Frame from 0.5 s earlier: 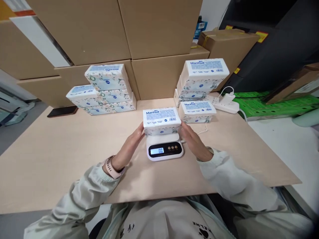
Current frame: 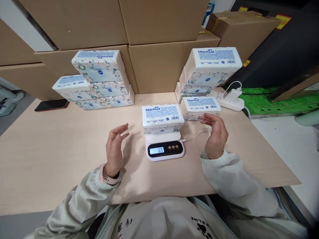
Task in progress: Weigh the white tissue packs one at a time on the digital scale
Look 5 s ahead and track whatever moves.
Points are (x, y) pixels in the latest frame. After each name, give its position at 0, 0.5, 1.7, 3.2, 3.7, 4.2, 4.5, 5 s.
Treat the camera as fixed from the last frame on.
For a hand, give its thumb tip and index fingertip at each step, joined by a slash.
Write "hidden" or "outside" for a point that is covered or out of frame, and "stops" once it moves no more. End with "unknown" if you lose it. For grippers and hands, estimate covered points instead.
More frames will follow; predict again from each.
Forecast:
white tissue pack: (162, 118) (162, 118) (162, 118) hidden (54, 71) stops
white tissue pack: (200, 107) (200, 107) (200, 107) (200, 107) (200, 107) (207, 104) (176, 116) (162, 119)
right hand: (217, 120)/(205, 114) (216, 121)/(202, 116) (212, 122)/(197, 127) (25, 123)/(28, 95) (240, 102)/(228, 99) unknown

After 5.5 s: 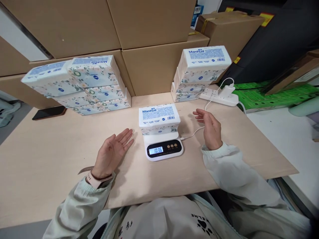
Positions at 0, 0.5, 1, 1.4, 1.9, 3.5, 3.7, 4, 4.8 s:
white tissue pack: (204, 64) (204, 64) (204, 64) (204, 64) (204, 64) hidden (192, 74) (161, 120) (159, 122)
left hand: (116, 132)/(129, 130) (119, 133)/(131, 130) (120, 133)/(132, 131) (120, 133)/(132, 131) (128, 129)/(138, 123) unknown
right hand: (207, 112)/(196, 111) (205, 113)/(194, 113) (214, 111)/(194, 116) (216, 112)/(195, 120) (198, 115)/(183, 119) unknown

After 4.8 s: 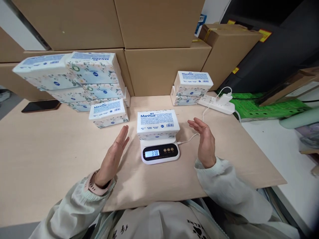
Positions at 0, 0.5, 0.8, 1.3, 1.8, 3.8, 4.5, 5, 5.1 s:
white tissue pack: (193, 83) (193, 83) (193, 83) (193, 83) (193, 83) (194, 78) (159, 121) stops
left hand: (116, 140)/(127, 126) (117, 141)/(128, 126) (115, 141)/(129, 127) (115, 138)/(132, 126) (120, 138)/(134, 126) (161, 76)/(183, 83) (117, 131)/(131, 122) (113, 135)/(128, 127) (113, 135)/(128, 127)
right hand: (207, 127)/(195, 119) (207, 128)/(195, 119) (209, 128)/(194, 120) (208, 130)/(190, 123) (203, 130)/(185, 126) (219, 79)/(203, 73) (202, 124)/(193, 113) (212, 124)/(199, 114) (212, 124)/(198, 114)

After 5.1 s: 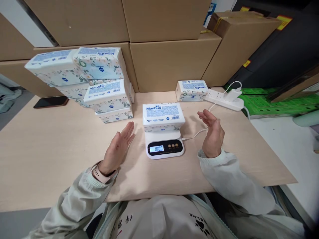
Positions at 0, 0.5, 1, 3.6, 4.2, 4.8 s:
white tissue pack: (192, 90) (192, 90) (192, 90) (186, 93) (173, 106) (163, 117)
left hand: (119, 130)/(133, 122) (119, 129)/(133, 121) (120, 129)/(134, 122) (180, 74)/(178, 82) (152, 107)/(169, 104) (118, 126)/(132, 124)
right hand: (219, 120)/(204, 110) (219, 120)/(203, 111) (218, 120)/(202, 111) (206, 80)/(201, 86) (191, 97)/(181, 91) (217, 113)/(208, 108)

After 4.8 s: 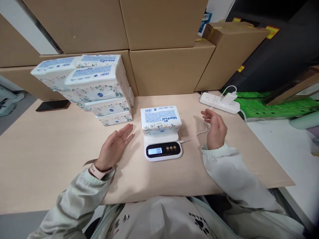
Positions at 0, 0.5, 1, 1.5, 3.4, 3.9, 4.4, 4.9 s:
white tissue pack: (96, 82) (96, 82) (96, 82) (96, 82) (96, 82) (147, 106) (159, 121) (160, 120)
left hand: (118, 129)/(131, 127) (117, 129)/(130, 126) (117, 129)/(130, 127) (113, 129)/(127, 126) (42, 107)/(54, 97) (117, 130)/(128, 98) unknown
right hand: (213, 117)/(204, 112) (213, 116)/(203, 113) (211, 118)/(198, 118) (210, 120)/(197, 123) (123, 77)/(127, 85) (180, 120)/(166, 93) (188, 126)/(182, 112) (213, 118)/(194, 115)

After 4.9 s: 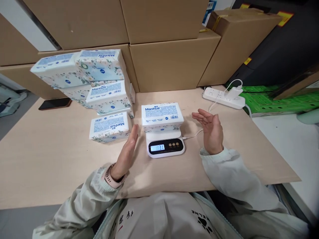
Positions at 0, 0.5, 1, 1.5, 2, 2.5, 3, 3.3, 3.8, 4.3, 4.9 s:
white tissue pack: (162, 117) (162, 117) (162, 117) (162, 117) (162, 117) (162, 117) (162, 117) (162, 117) (174, 101) (194, 89) (194, 92)
left hand: (133, 137)/(136, 123) (131, 136)/(136, 123) (131, 136)/(136, 123) (129, 134)/(137, 123) (125, 131)/(134, 121) (124, 130)/(134, 120) (124, 122)/(136, 114) (125, 119)/(138, 114) (155, 91)/(169, 97) (194, 75)/(196, 80) (72, 134)/(83, 131)
right hand: (218, 114)/(197, 111) (221, 115)/(201, 117) (211, 117)/(200, 120) (204, 120)/(199, 120) (212, 117)/(199, 120) (207, 118)/(193, 121) (198, 118)/(185, 118) (197, 117)/(185, 116) (190, 102)/(186, 95) (203, 88)/(208, 82) (118, 118)/(122, 123)

